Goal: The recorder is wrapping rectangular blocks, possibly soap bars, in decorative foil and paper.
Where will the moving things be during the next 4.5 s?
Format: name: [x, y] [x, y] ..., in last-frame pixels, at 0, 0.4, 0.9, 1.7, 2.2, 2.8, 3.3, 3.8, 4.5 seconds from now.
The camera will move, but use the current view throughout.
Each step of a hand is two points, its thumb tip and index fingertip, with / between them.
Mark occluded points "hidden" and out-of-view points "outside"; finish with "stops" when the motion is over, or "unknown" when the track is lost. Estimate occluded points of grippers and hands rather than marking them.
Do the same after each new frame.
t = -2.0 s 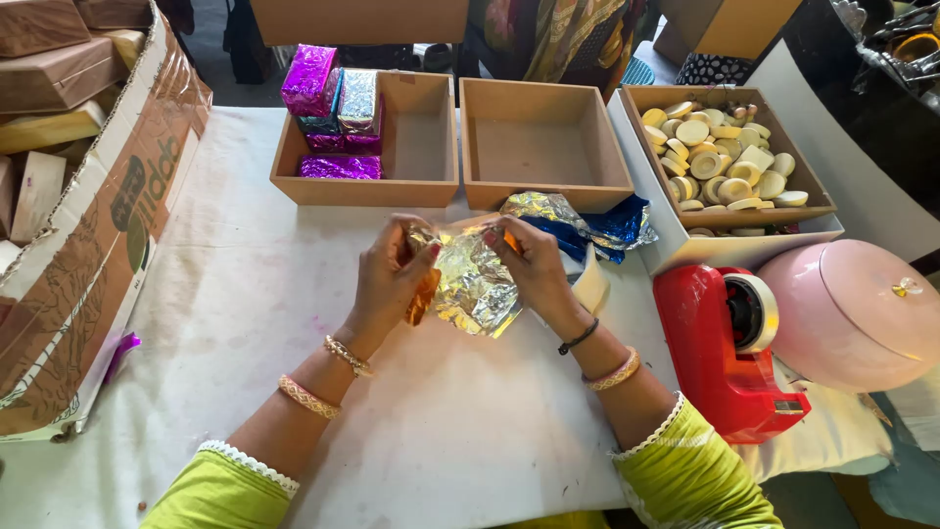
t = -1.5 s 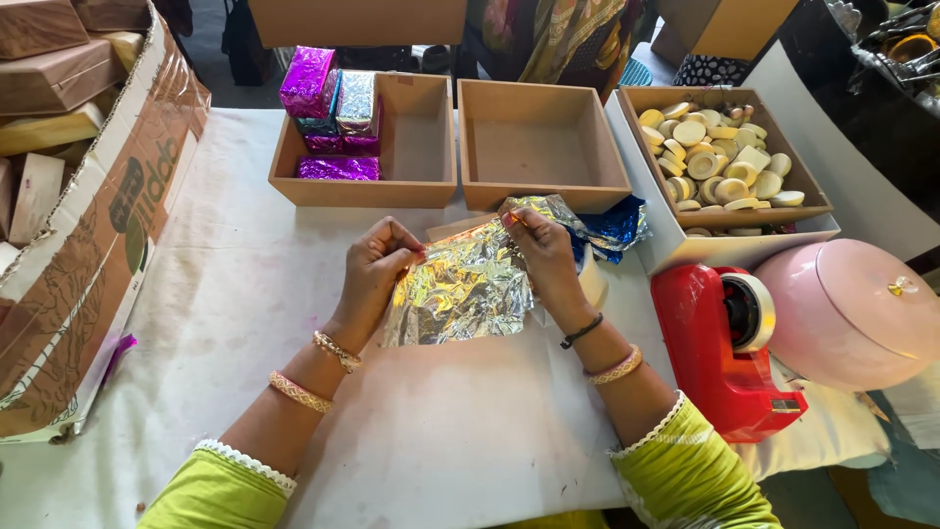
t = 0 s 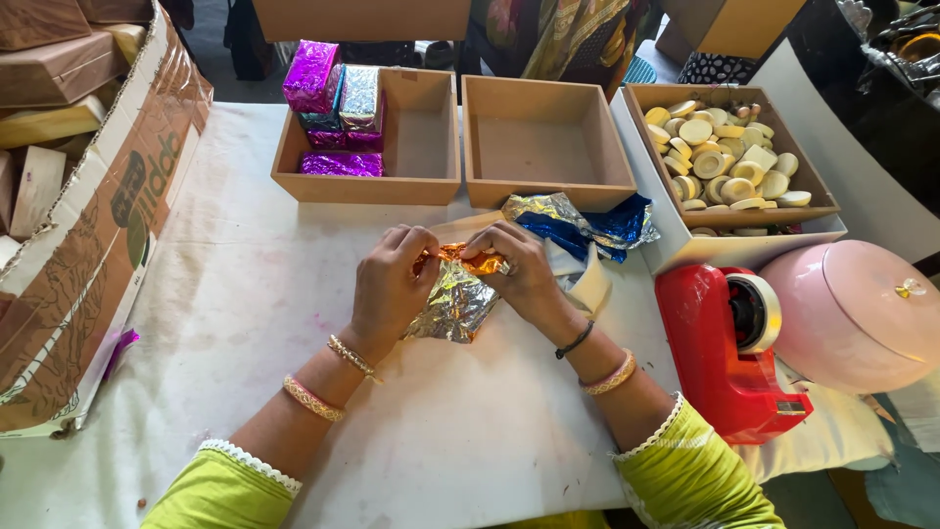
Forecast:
left hand: [433, 256]/[430, 248] [436, 259]/[439, 249] [438, 259]/[437, 250] [438, 261]/[441, 252] [442, 262]/[435, 256] [444, 264]/[437, 259] [448, 264]/[441, 254] stops
right hand: [468, 271]/[470, 252] [460, 280]/[469, 260] [473, 273]/[467, 263] [497, 237]/[489, 227] [480, 247]/[477, 245] [463, 274]/[460, 255] [464, 265]/[468, 253] [472, 255]/[468, 252] [463, 270]/[467, 251]

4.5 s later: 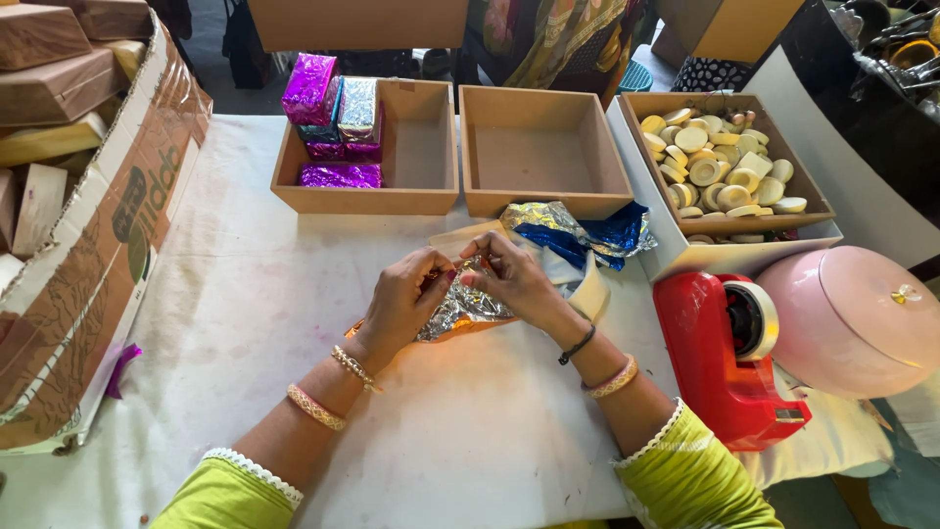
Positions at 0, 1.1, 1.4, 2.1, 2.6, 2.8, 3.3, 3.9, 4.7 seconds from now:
orange and silver foil sheet: [461, 301] [462, 306] [465, 304] [455, 309] [451, 312] [446, 315] [444, 318] [451, 316] [430, 310]
left hand: [449, 277]/[445, 267] [456, 279]/[450, 273] [459, 279]/[451, 275] [456, 275]/[451, 267] [452, 271]/[449, 269] [439, 265]/[441, 270] [450, 270]/[450, 265] [450, 277]/[447, 271] [417, 244]/[417, 246]
right hand: [462, 279]/[465, 260] [471, 278]/[470, 266] [476, 268]/[471, 265] [470, 283]/[477, 270] [473, 288]/[473, 272] [472, 291]/[470, 278] [474, 292]/[473, 278] [473, 290]/[474, 277] [468, 293]/[467, 283]

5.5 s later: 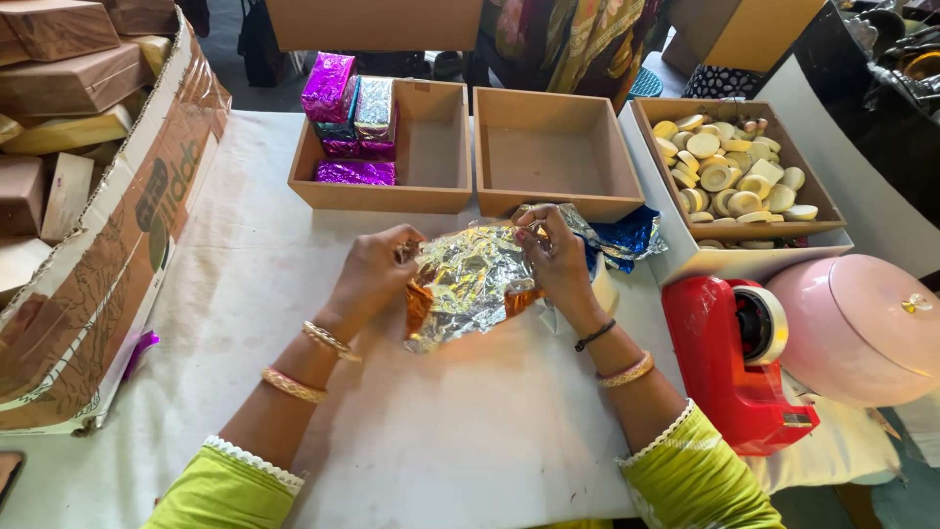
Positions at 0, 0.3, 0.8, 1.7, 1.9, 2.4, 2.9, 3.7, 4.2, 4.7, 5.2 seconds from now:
orange and silver foil sheet: [467, 282] [471, 270] [459, 277] [453, 286] [444, 288] [440, 283] [424, 286] [464, 291] [456, 305] [448, 302] [450, 293]
pale rectangular wooden block: [485, 223] [485, 223] [485, 223] [485, 223] [485, 223] [485, 223] [485, 223] [485, 223] [474, 249] [490, 252] [505, 210]
left hand: [419, 258]/[420, 239] [389, 236]/[397, 231] [467, 305]/[481, 276] [459, 340]/[453, 265] [401, 330]/[400, 287] [401, 301]/[389, 279] [339, 263]/[330, 260] [440, 358]/[443, 303] [444, 334]/[434, 310] [438, 326]/[426, 283] [446, 317]/[426, 272]
right hand: [518, 231]/[524, 224] [525, 230]/[530, 222] [506, 248]/[499, 240] [482, 320]/[485, 288] [485, 322]/[482, 284] [477, 326]/[466, 278] [484, 327]/[465, 279] [515, 268]/[515, 266] [493, 265]/[493, 223] [510, 277]/[507, 237] [505, 234]/[530, 204]

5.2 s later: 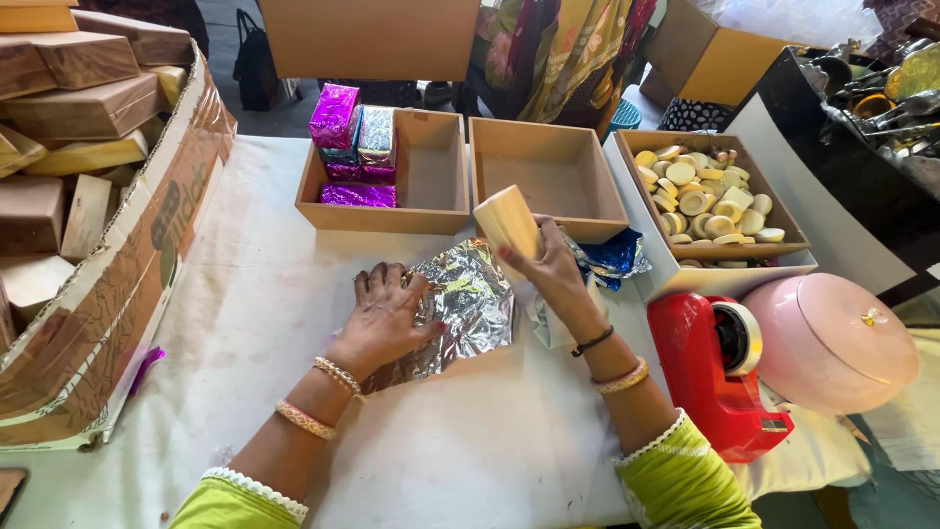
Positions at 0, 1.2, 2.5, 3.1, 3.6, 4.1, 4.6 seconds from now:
orange and silver foil sheet: [446, 309] [420, 319] [421, 300] [426, 327] [418, 326] [418, 312] [416, 312]
pale rectangular wooden block: [508, 228] [501, 247] [451, 277] [433, 306] [424, 304] [426, 312] [421, 311]
left hand: [443, 332]/[423, 288] [433, 324]/[460, 303] [397, 275]/[386, 268] [381, 276]/[371, 270] [378, 279]/[372, 273] [369, 286]/[368, 280] [367, 285]/[366, 279]
right hand: [500, 251]/[522, 224] [522, 255]/[514, 238] [453, 302]/[466, 267] [442, 341]/[438, 291] [431, 340]/[432, 292] [432, 345]/[433, 298] [426, 345]/[428, 300]

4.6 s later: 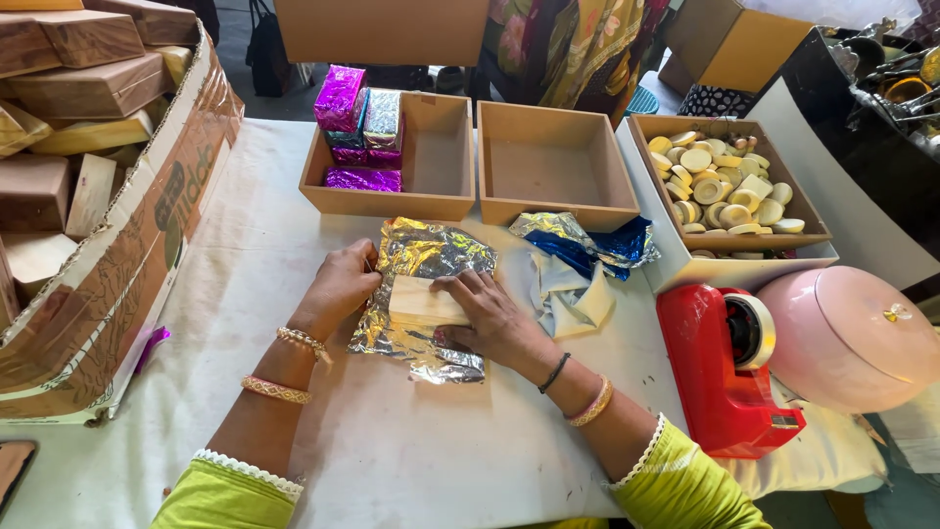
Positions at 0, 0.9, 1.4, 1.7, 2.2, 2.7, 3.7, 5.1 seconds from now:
orange and silver foil sheet: [423, 301] [427, 284] [436, 281] [437, 273] [432, 276] [442, 283] [443, 285] [428, 286]
pale rectangular wooden block: [427, 301] [427, 292] [417, 288] [418, 286] [414, 275] hidden hidden hidden
left hand: [375, 274]/[374, 267] [386, 259]/[372, 261] [372, 361]/[397, 295] [395, 304]/[384, 297] [390, 275]/[377, 280] [436, 310]/[450, 296] [436, 317]/[442, 296] [460, 334]/[474, 293]
right hand: [433, 335]/[436, 290] [463, 306]/[463, 283] [463, 297]/[475, 286] [462, 293]/[474, 285] [465, 291]/[476, 281] [474, 282]/[478, 271] [490, 273]/[495, 261] [457, 269]/[455, 266]

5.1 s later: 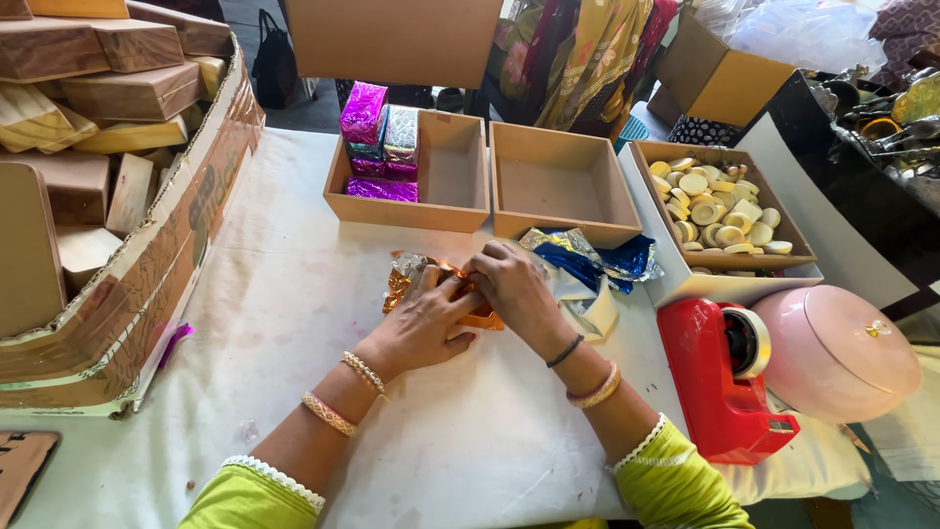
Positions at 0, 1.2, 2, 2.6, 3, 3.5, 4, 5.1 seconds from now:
left hand: [473, 337]/[488, 298] [451, 314]/[443, 285] [420, 310]/[419, 290] [426, 307]/[429, 306] [444, 309]/[438, 285] [433, 313]/[439, 270] [434, 313]/[435, 260] [431, 323]/[428, 287]
right hand: [472, 274]/[471, 271] [466, 317]/[466, 305] [474, 305]/[476, 296] [473, 304]/[475, 294] [472, 303]/[474, 292] [463, 304]/[467, 287] [460, 282]/[463, 273] [481, 305]/[475, 294]

